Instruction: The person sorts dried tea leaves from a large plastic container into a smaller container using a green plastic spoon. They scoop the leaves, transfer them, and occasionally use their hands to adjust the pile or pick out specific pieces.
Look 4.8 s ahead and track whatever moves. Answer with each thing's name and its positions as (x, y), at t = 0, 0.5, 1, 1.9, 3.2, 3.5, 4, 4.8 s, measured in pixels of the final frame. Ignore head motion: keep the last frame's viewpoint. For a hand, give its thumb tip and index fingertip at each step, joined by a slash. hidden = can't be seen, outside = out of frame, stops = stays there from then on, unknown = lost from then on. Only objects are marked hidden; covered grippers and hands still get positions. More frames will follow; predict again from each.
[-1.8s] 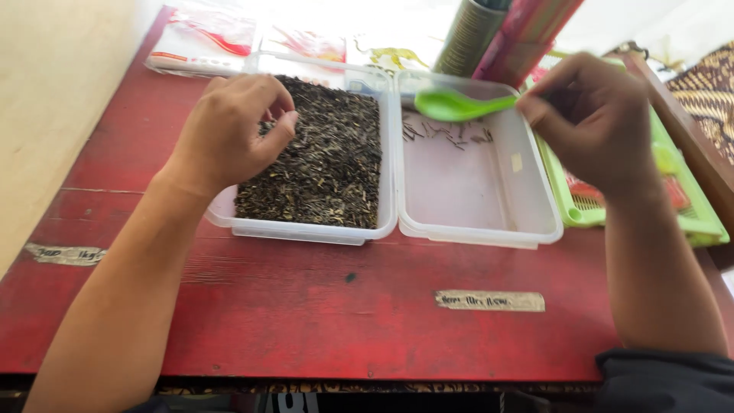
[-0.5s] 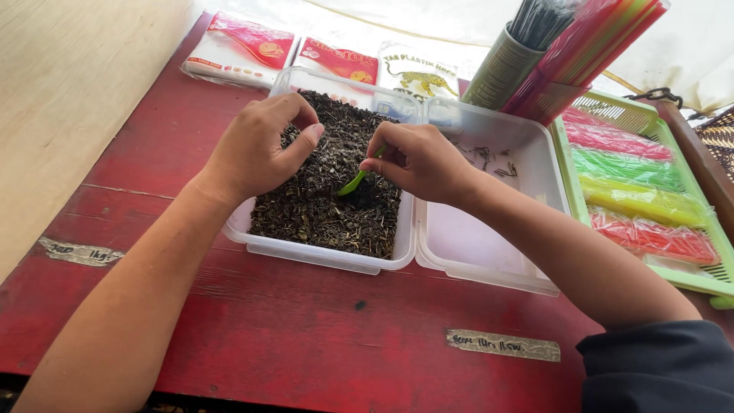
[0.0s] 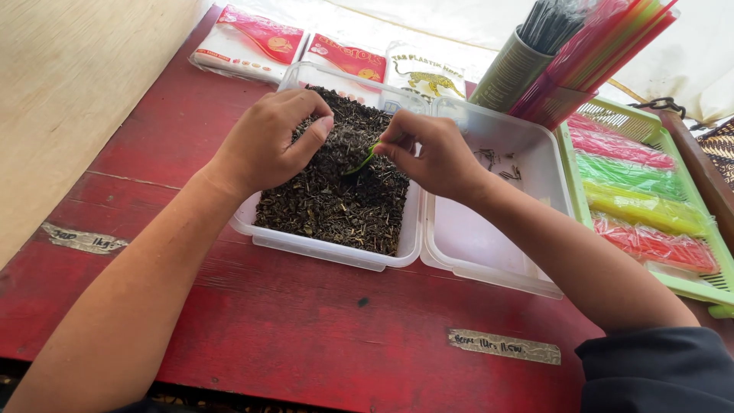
green plastic spoon: (365, 162) (385, 126) (379, 119) (378, 149) (389, 104) (388, 110) (398, 117) (404, 102)
long dark tea stem: hidden hidden hidden hidden hidden hidden (338, 165) (336, 134)
left hand: (333, 119)/(330, 120) (329, 126)/(329, 117) (332, 130)/(328, 118) (333, 133)/(329, 123) (329, 187)/(334, 184) (328, 189)/(329, 185) (336, 167)/(332, 161) (329, 134)/(332, 134)
right hand: (378, 147)/(384, 143) (395, 125)/(411, 123) (402, 122)/(417, 127) (382, 154)/(401, 153) (417, 97)/(434, 120) (414, 104)/(432, 116) (422, 110)/(425, 113) (432, 103)/(436, 106)

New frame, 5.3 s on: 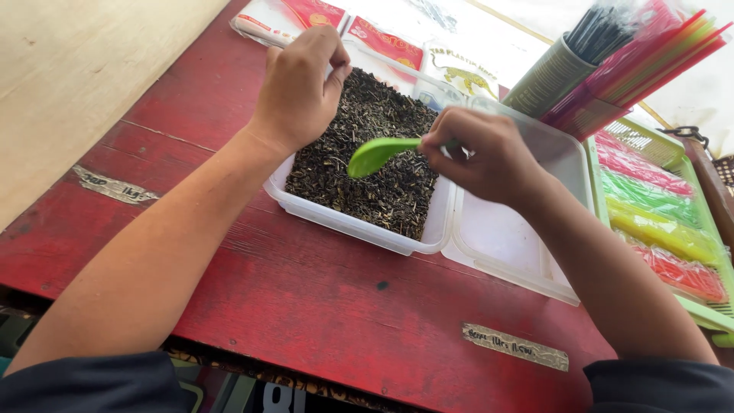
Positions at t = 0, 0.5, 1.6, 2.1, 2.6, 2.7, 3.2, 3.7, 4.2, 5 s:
green plastic spoon: (383, 151) (406, 139) (453, 99) (424, 120) (408, 166) (417, 175) (416, 190) (411, 194) (410, 193) (399, 191)
left hand: (342, 66)/(338, 70) (344, 79)/(343, 78) (362, 94)/(352, 94) (359, 96)/(351, 94) (359, 96)/(353, 96) (359, 97)/(353, 97) (359, 98)/(354, 100) (359, 99)/(352, 102) (360, 105)/(353, 107) (365, 113)/(358, 112)
right hand: (424, 148)/(438, 151) (436, 147)/(443, 150) (477, 98)/(487, 103) (452, 115)/(467, 117) (442, 146)/(463, 142) (448, 152)/(471, 150) (442, 179)/(457, 182) (434, 205)/(436, 184) (433, 206)/(437, 205) (425, 206)/(431, 207)

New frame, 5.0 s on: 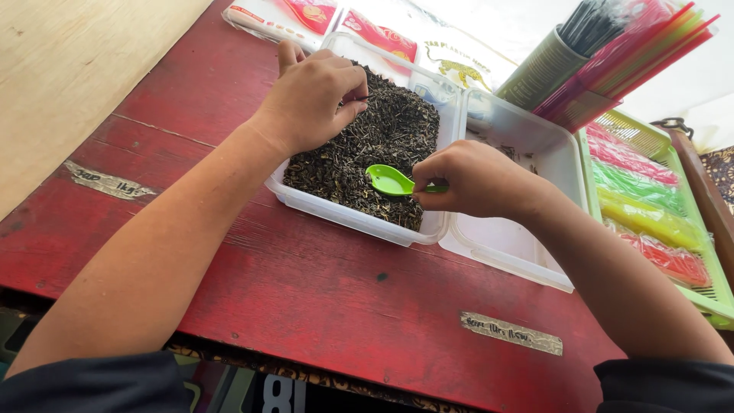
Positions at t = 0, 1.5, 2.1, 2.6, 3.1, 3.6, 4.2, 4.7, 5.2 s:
green plastic spoon: (398, 182) (392, 179) (395, 178) (413, 184) stops
long dark tea stem: hidden hidden hidden hidden (465, 209) (461, 187) hidden hidden hidden
left hand: (362, 105)/(355, 104) (361, 107)/(353, 107) (360, 113)/(355, 107) (413, 159)/(404, 153) (460, 209)/(448, 206) (427, 173)/(420, 157) (384, 127)/(376, 128) (364, 160)/(356, 161) (363, 161)/(352, 167)
right hand: (423, 197)/(429, 198) (419, 199)/(421, 197) (423, 200)/(409, 184) (455, 272)/(443, 259) (477, 213)/(475, 213) (482, 189)/(481, 190) (465, 231)/(464, 233) (395, 301)/(393, 297) (395, 300)/(393, 298)

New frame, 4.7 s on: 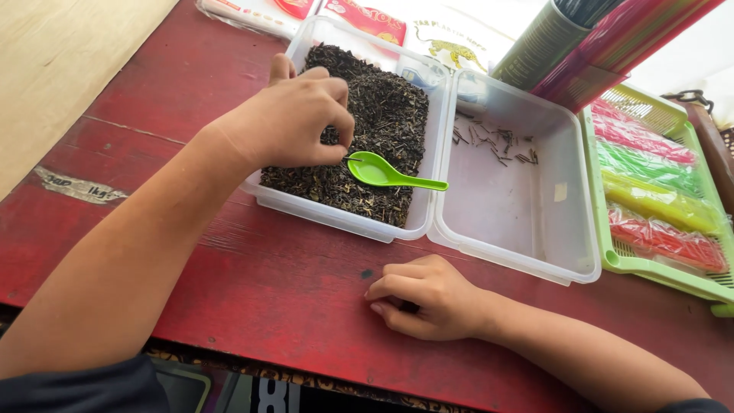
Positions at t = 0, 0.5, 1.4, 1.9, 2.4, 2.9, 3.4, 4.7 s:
short dark tea stem: (352, 158) (356, 161) (370, 174) stops
left hand: (345, 153)/(336, 155) (344, 155)/(333, 162) (353, 155)/(346, 149) (334, 121)/(346, 126) (336, 146)/(347, 143) (344, 138)/(340, 141) (418, 174)/(420, 179) (355, 73)/(347, 82)

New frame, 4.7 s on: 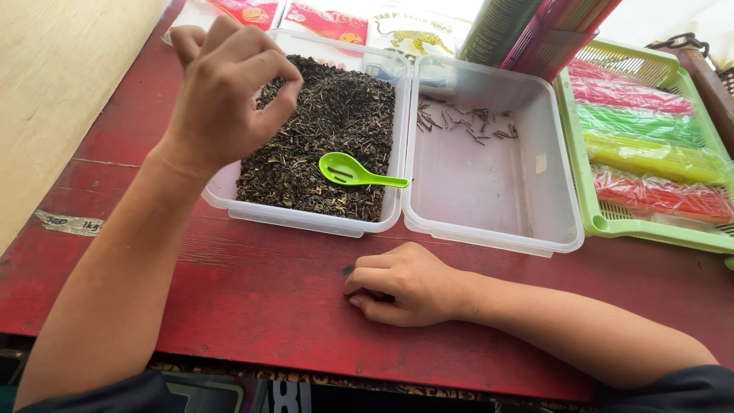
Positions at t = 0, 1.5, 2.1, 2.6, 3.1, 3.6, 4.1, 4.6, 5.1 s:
left hand: (298, 79)/(292, 89) (313, 138)/(306, 137) (306, 134)/(299, 129) (325, 144)/(314, 137) (361, 177)/(355, 171) (370, 176)/(365, 173) (325, 138)/(319, 134) (308, 138)/(310, 130) (309, 142)/(307, 133)
right hand: (355, 295)/(353, 294) (372, 171)/(367, 164) (356, 124)/(359, 124) (373, 136)/(371, 136) (392, 185)/(412, 184) (395, 187)/(410, 183) (383, 141)/(387, 140) (343, 117)/(340, 116) (345, 119)/(344, 114)

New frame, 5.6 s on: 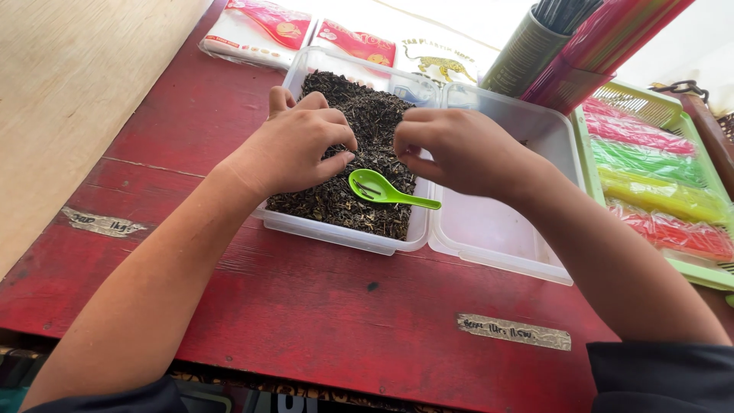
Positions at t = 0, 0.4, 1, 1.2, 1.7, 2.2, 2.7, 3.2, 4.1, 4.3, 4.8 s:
thin dark tea stem: (398, 159) (437, 192) hidden hidden hidden hidden hidden hidden hidden hidden hidden
left hand: (348, 161)/(344, 155) (378, 178)/(372, 176) (385, 184)/(382, 182) (384, 182)/(382, 181) (340, 136)/(336, 137) (328, 138)/(324, 139) (319, 146)/(310, 150) (317, 139)/(306, 143) (313, 122)/(304, 127) (308, 121)/(302, 123) (305, 121)/(305, 119)
right hand: (406, 160)/(410, 155) (443, 192)/(451, 194) (446, 206)/(452, 201) (446, 198)/(453, 198) (456, 186)/(462, 187) (407, 165)/(424, 169) (378, 124)/(336, 130) (373, 114)/(349, 117) (356, 126)/(354, 122) (346, 127)/(351, 120) (340, 116)/(340, 109)

